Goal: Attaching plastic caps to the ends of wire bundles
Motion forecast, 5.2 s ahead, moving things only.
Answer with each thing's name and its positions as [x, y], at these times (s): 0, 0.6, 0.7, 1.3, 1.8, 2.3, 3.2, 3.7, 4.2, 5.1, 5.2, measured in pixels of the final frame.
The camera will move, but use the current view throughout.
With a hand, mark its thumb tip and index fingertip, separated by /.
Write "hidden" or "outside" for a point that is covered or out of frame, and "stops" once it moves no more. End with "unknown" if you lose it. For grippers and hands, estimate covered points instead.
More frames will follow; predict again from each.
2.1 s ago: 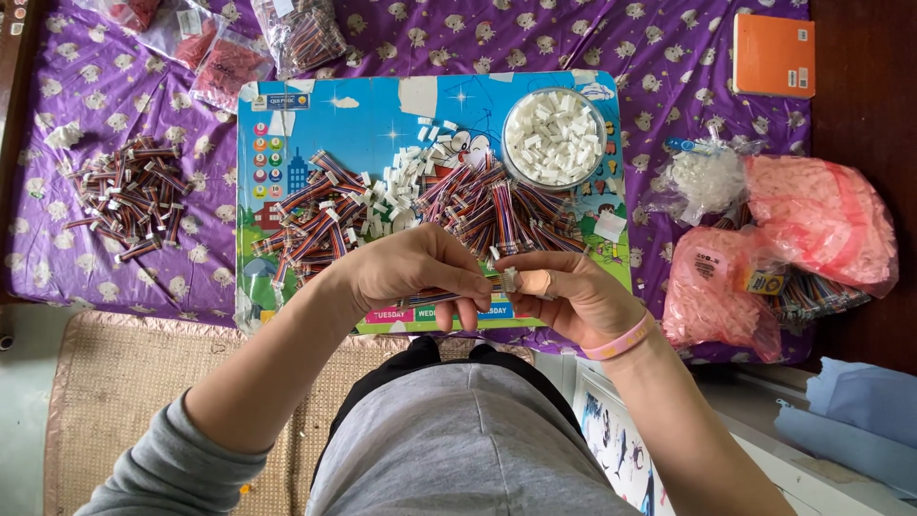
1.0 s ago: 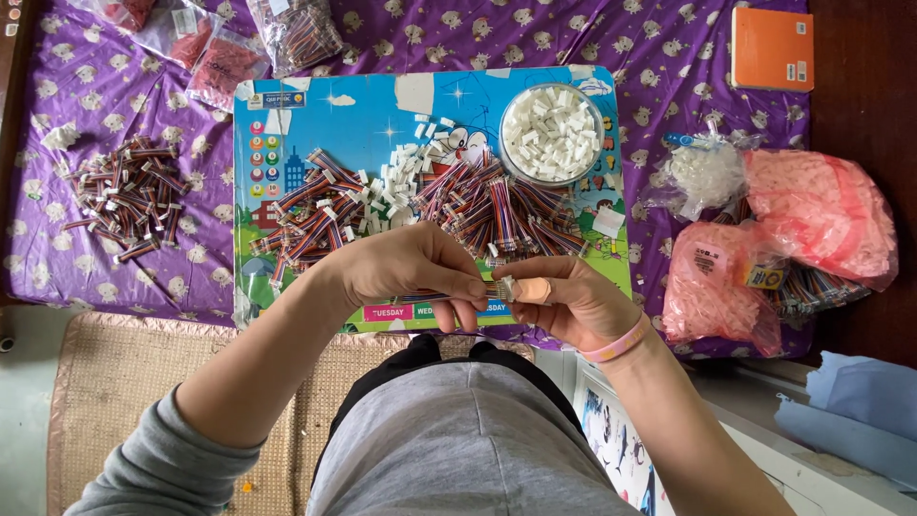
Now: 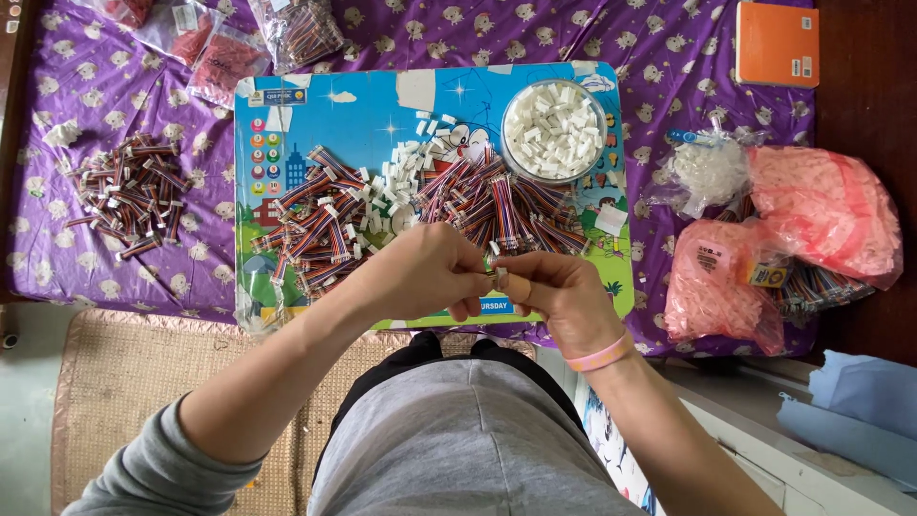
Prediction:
multicolored wire bundle: hidden hidden hidden hidden [567, 253] [519, 221] [496, 278] [478, 261] [468, 283] [449, 298] [448, 297]
white plastic cap: hidden hidden hidden hidden hidden hidden hidden [545, 263] [516, 255] [510, 270] [509, 275]
left hand: [487, 284]/[496, 295] [488, 274]/[498, 296] [481, 270]/[490, 282] [483, 277]/[483, 297] [383, 223]/[376, 189] [527, 232]/[543, 234] [526, 255]/[537, 262] [499, 238]/[503, 246] [499, 270]/[506, 284] [491, 290]/[496, 302] [492, 288]/[495, 301]
right hand: [501, 284]/[499, 266] [495, 274]/[496, 260] [497, 276]/[495, 262] [484, 274]/[486, 264] [580, 252]/[589, 234] [527, 246]/[546, 257] [530, 223]/[508, 223] [527, 217]/[501, 213] [517, 260]/[506, 239] [521, 277]/[506, 264] [520, 282]/[504, 266]

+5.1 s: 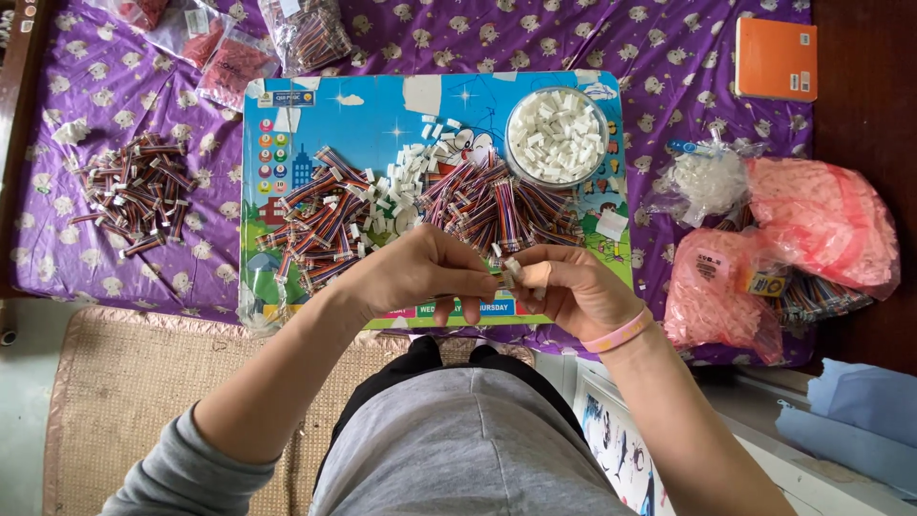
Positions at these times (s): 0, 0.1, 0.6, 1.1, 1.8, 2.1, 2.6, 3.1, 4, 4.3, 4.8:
multicolored wire bundle: [451, 291] [451, 290] [453, 288] [453, 285] [454, 280] [455, 278] [454, 279] [455, 281] [462, 272] stops
left hand: [493, 283]/[498, 295] [494, 281]/[497, 295] [494, 284]/[495, 294] [497, 282]/[495, 294] [493, 280]/[497, 289] [496, 275]/[503, 282] [488, 283]/[496, 286] [487, 281]/[498, 285] [500, 263]/[501, 286] [490, 250]/[492, 274] [490, 263]/[495, 280]
right hand: [522, 274]/[507, 261] [521, 279]/[505, 263] [524, 279]/[510, 263] [526, 279]/[512, 264] [522, 274]/[511, 260] [516, 272]/[507, 258] [513, 275]/[504, 262] [516, 279]/[505, 265] [506, 263]/[506, 252] stops

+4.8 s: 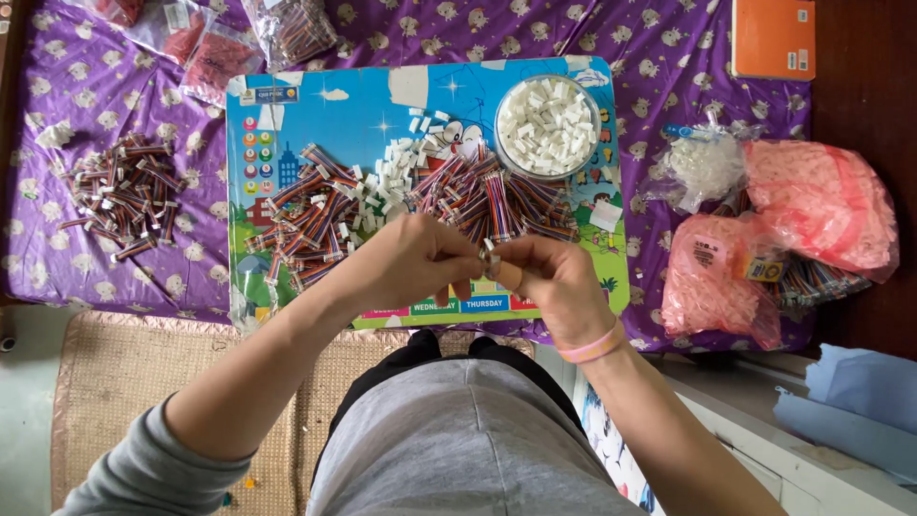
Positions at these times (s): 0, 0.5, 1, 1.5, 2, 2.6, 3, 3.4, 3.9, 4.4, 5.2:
multicolored wire bundle: hidden hidden [542, 198] [545, 193] [486, 225] [472, 285] [455, 267] [447, 284] [448, 300] [429, 299] [434, 297]
white plastic cap: hidden hidden hidden hidden hidden hidden [503, 244] [490, 261] [498, 279] stops
left hand: [477, 265]/[483, 282] [469, 267]/[466, 292] [396, 224]/[390, 196] [494, 236]/[498, 237] [497, 198]/[493, 222] [501, 251]/[502, 273] [480, 244]/[487, 261] [488, 280]/[492, 298] [492, 296]/[492, 314] [480, 288]/[480, 303] [481, 293]/[486, 296]
right hand: [491, 264]/[487, 253] [479, 268]/[478, 259] [544, 206]/[560, 197] [558, 209]/[551, 225] [493, 267]/[489, 270] [494, 223]/[493, 244] [516, 252]/[492, 210] [505, 266]/[491, 249] [488, 265]/[476, 252] [511, 272]/[496, 258] [510, 279]/[497, 261]

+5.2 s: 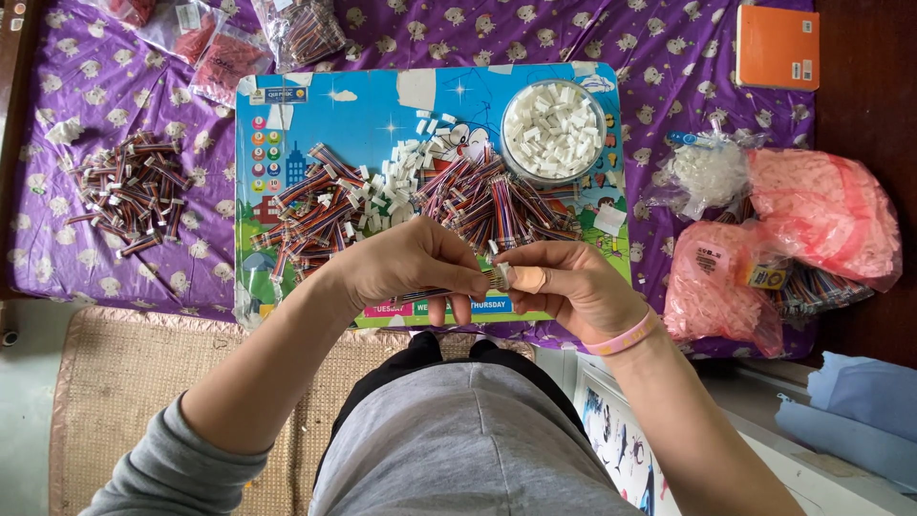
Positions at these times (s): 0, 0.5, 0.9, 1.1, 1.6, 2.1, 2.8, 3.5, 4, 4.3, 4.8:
white plastic cap: [502, 274] [507, 273] [502, 270] [504, 277] [501, 280] [502, 279] [512, 284] [514, 279] [508, 283] [506, 289] [508, 298]
right hand: [516, 278]/[504, 260] [518, 273]/[501, 257] [517, 272]/[502, 254] [519, 274]/[503, 258] [511, 280]/[497, 264] [512, 283]/[500, 265] [520, 272]/[506, 265] [524, 279]/[510, 268] [522, 285]/[505, 271] [522, 289]/[506, 276] [520, 298]/[507, 283]

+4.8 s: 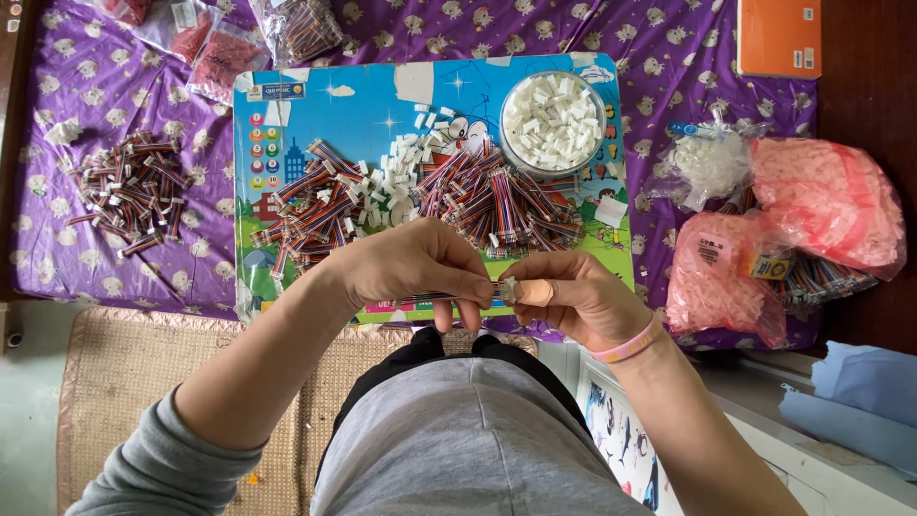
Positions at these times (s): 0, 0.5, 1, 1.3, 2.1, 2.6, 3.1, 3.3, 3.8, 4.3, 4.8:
multicolored wire bundle: [444, 297] [442, 297] [439, 298] [445, 295] [455, 278] [452, 280] [453, 280] [447, 283] [453, 285] [319, 214] [306, 217]
white plastic cap: [507, 290] [501, 286] [501, 288] [501, 288] [499, 264] [499, 270] [503, 270] [494, 275] [489, 277] [400, 263] [302, 247]
left hand: [489, 295]/[499, 297] [488, 295]/[492, 300] [488, 292]/[490, 297] [483, 297]/[492, 301] [498, 269]/[497, 279] [488, 255]/[482, 285] [482, 275]/[489, 293] [481, 269]/[488, 286] [479, 278]/[475, 298] [342, 218]/[335, 201] [449, 241]/[451, 235]
right hand: [519, 289]/[507, 275] [514, 287]/[502, 275] [511, 288]/[503, 278] [510, 289]/[504, 279] [501, 266]/[500, 258] [505, 272]/[501, 263] [509, 269]/[503, 258] [492, 279]/[490, 267] [486, 283]/[487, 275] [553, 248]/[550, 252] [511, 229]/[517, 233]

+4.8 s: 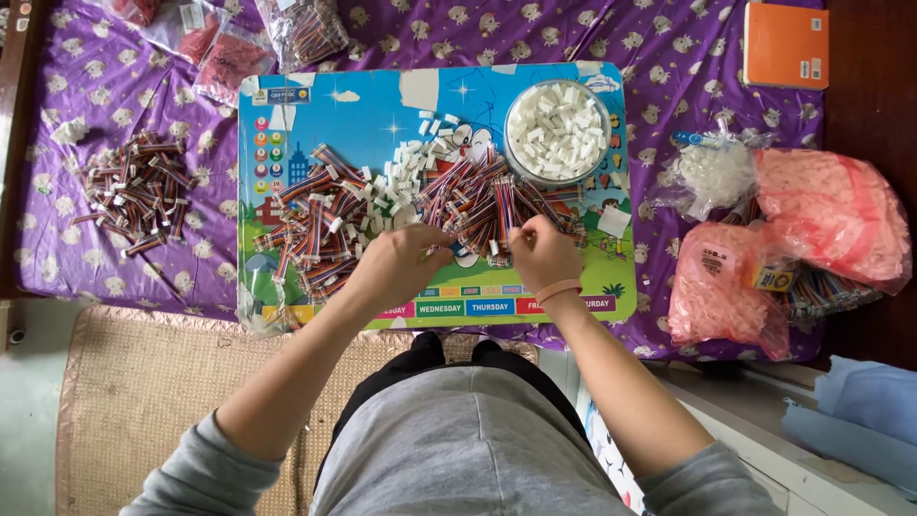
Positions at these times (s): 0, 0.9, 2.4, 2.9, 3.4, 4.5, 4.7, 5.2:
multicolored wire bundle: [506, 212] [498, 206] [471, 291] [463, 296] [457, 274] [435, 297] stops
white plastic cap: hidden hidden hidden hidden [502, 253] [507, 276] stops
left hand: [452, 249]/[454, 243] [471, 256]/[479, 253] [508, 268]/[514, 290] [513, 274]/[516, 297] [485, 261]/[496, 262] [484, 294]/[492, 299] stops
right hand: [514, 237]/[520, 241] [508, 233]/[506, 241] [505, 240]/[497, 243] [493, 247]/[486, 251] [512, 264]/[495, 210] [518, 276]/[503, 260] stops

